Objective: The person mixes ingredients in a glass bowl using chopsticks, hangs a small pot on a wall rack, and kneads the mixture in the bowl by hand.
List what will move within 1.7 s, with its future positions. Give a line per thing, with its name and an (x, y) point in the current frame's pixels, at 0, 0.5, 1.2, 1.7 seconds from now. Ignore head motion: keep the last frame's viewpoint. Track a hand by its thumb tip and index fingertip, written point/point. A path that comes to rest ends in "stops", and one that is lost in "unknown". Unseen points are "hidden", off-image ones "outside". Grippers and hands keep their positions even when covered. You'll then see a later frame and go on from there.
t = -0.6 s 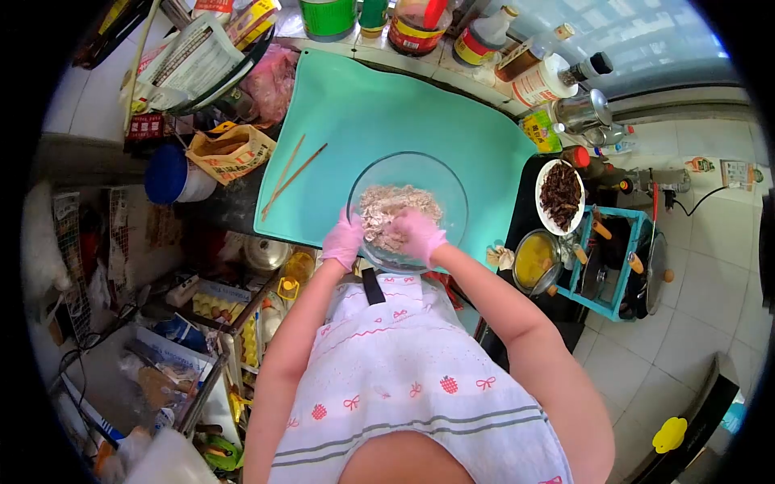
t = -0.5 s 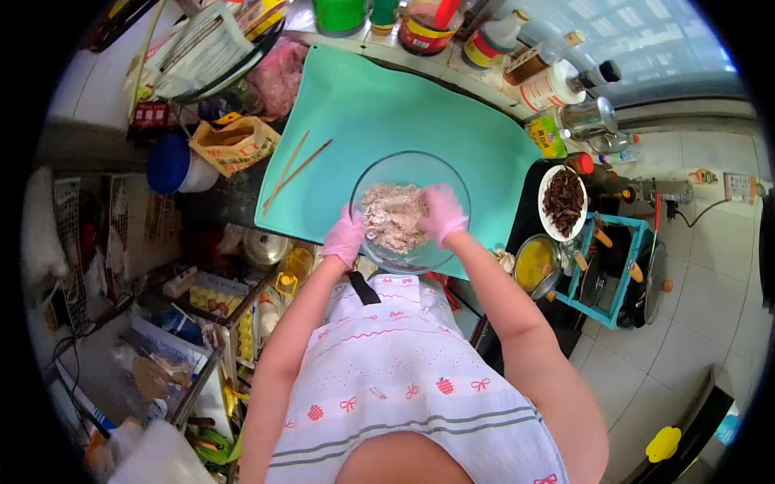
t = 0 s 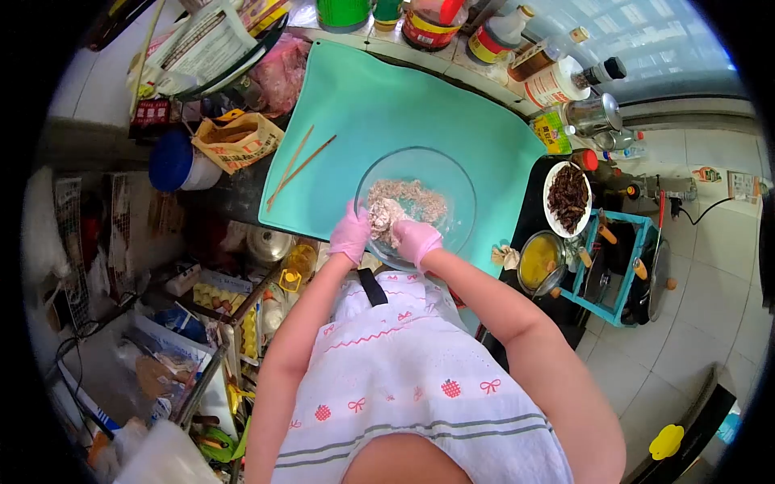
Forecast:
shaggy flour dough: (397, 211) (403, 205) (405, 191) (401, 198)
clear glass mixing bowl: (415, 207) (417, 204) (421, 194) (418, 191)
left hand: (365, 208)/(357, 200) (367, 208)/(360, 202) (369, 181)/(363, 164) (373, 213)/(362, 209)
right hand: (404, 242)/(400, 238) (392, 222)/(395, 220) (418, 224)/(418, 205) (375, 176)/(392, 160)

